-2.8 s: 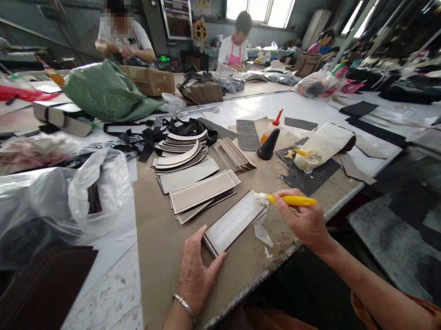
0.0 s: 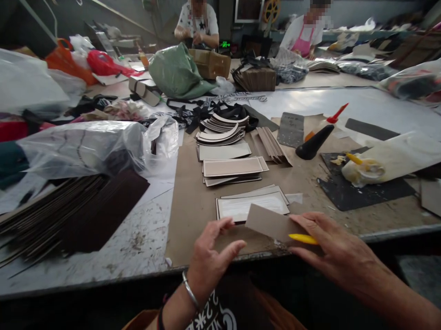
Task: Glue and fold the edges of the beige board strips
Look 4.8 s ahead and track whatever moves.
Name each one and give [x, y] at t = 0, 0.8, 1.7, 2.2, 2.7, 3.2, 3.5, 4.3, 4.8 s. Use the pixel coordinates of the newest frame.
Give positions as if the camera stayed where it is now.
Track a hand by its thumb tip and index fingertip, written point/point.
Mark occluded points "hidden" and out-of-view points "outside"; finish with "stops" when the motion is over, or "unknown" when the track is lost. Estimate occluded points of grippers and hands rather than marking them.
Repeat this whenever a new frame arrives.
yellow glue brush: [314, 241] [348, 219] [259, 247] [255, 247] [256, 248] [256, 248] [256, 248] [290, 246] [293, 249]
white dark-edged panel: [248, 207] [252, 214] [233, 245] [231, 243] [232, 243] [232, 244] [232, 244] [242, 244] [241, 245]
beige board strip: [276, 225] [309, 199] [234, 244] [234, 243] [231, 242] [231, 243] [232, 244] [242, 244] [241, 245]
left hand: [244, 240]/[236, 221] [226, 231]/[231, 197] [210, 259]/[203, 219] [212, 260]/[203, 222] [212, 261]/[204, 224] [204, 259]/[206, 244] [205, 261]/[208, 243] [204, 260]/[212, 243] [206, 263]/[215, 245]
right hand: [295, 241]/[290, 217] [319, 220]/[321, 197] [255, 253]/[243, 234] [252, 253]/[239, 234] [253, 252]/[241, 233] [252, 251]/[241, 233] [251, 251]/[241, 234] [281, 252]/[271, 232] [280, 256]/[273, 231]

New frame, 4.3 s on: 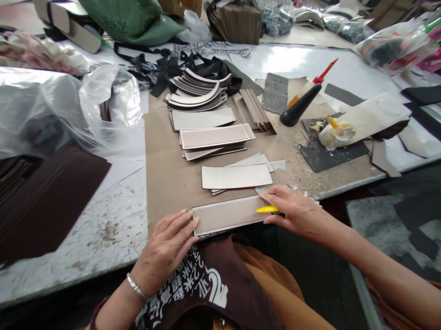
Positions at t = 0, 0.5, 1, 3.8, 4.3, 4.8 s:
yellow glue brush: [277, 209] [279, 211] [278, 213] [293, 22] [352, 135] [310, 148]
white dark-edged panel: [232, 214] [231, 215] [232, 213] hidden [245, 217] [240, 186]
beige board strip: [232, 214] [231, 215] [232, 213] hidden [245, 217] [240, 186]
left hand: [193, 236]/[201, 219] [197, 238]/[204, 220] [219, 241]/[219, 217] unknown
right hand: [268, 215]/[259, 199] [267, 219]/[260, 198] [267, 217]/[260, 199] [278, 24]/outside [322, 126]/[299, 139] [272, 150]/[290, 168]

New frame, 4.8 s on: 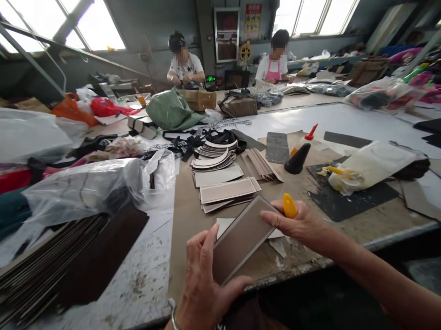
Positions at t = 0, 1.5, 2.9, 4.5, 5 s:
yellow glue brush: [290, 208] [276, 172] hidden hidden hidden
white dark-edged panel: [241, 240] [213, 177] hidden [227, 187] [227, 187]
beige board strip: [241, 240] [213, 177] hidden [227, 187] [227, 187]
left hand: [239, 265]/[215, 222] [219, 171]/[217, 174] unknown
right hand: [261, 210]/[281, 224] [262, 169]/[265, 181] unknown

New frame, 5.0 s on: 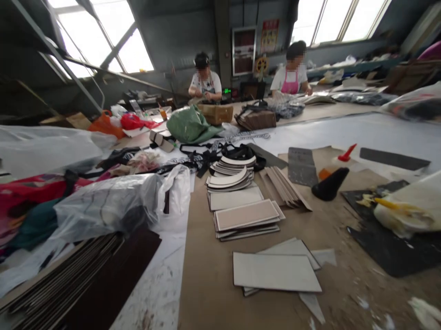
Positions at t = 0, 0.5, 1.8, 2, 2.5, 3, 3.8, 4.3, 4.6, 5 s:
yellow glue brush: hidden hidden [290, 277] [320, 271] [313, 284] [307, 315] outside [286, 291] [321, 277] [332, 272]

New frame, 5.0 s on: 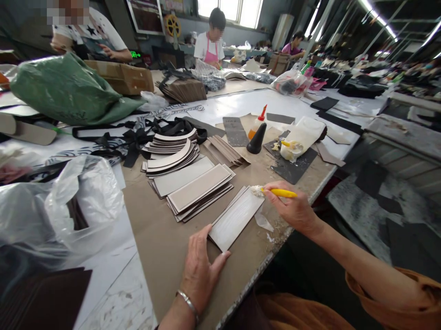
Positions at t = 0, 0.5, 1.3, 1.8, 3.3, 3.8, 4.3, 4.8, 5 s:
yellow glue brush: [274, 192] [275, 220] [247, 266] [258, 233] [256, 148] [281, 170] [273, 180] [279, 174] [286, 180]
beige board strip: hidden hidden hidden hidden [239, 147] [259, 168] [255, 176] [261, 176] [263, 186]
left hand: [223, 246]/[212, 227] [224, 248]/[212, 227] [222, 248]/[211, 227] [223, 250]/[211, 226] [215, 250]/[209, 226] [216, 247]/[209, 225] [217, 248]/[208, 225] [217, 248]/[206, 224] [218, 250]/[204, 221]
right hand: [267, 192]/[264, 191] [270, 224]/[261, 223] [242, 269]/[237, 273] [249, 231]/[241, 232] [251, 150]/[255, 153] [272, 169]/[276, 173] [267, 187]/[266, 179] [272, 186]/[269, 171] [275, 194]/[266, 179]

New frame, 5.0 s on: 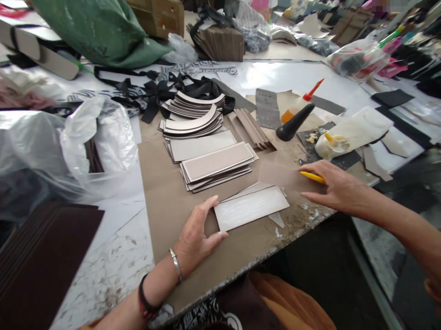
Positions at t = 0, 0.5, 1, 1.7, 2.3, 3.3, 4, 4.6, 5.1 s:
yellow glue brush: [321, 180] [270, 202] [267, 204] [265, 206] [265, 207] [268, 206] [285, 205] [295, 213] [290, 199]
white dark-edged panel: [252, 207] [248, 207] [248, 207] [249, 207] [249, 209] [251, 209] [258, 209] stops
beige board strip: [288, 179] [249, 207] [249, 207] [248, 207] [248, 208] [249, 207] [256, 208] stops
left hand: [223, 229]/[215, 199] [223, 231]/[214, 196] [224, 230]/[215, 198] [226, 231]/[220, 205] [225, 233]/[226, 217] [226, 233]/[227, 220] [242, 233]/[243, 217] [241, 231]/[245, 215] [239, 229]/[244, 215]
right hand: [300, 192]/[294, 173] [266, 212]/[250, 199] [264, 211]/[250, 201] [263, 212]/[251, 202] [262, 213]/[251, 203] [260, 206]/[251, 202] [279, 202]/[264, 196] [284, 207]/[272, 198] [276, 206]/[270, 190]

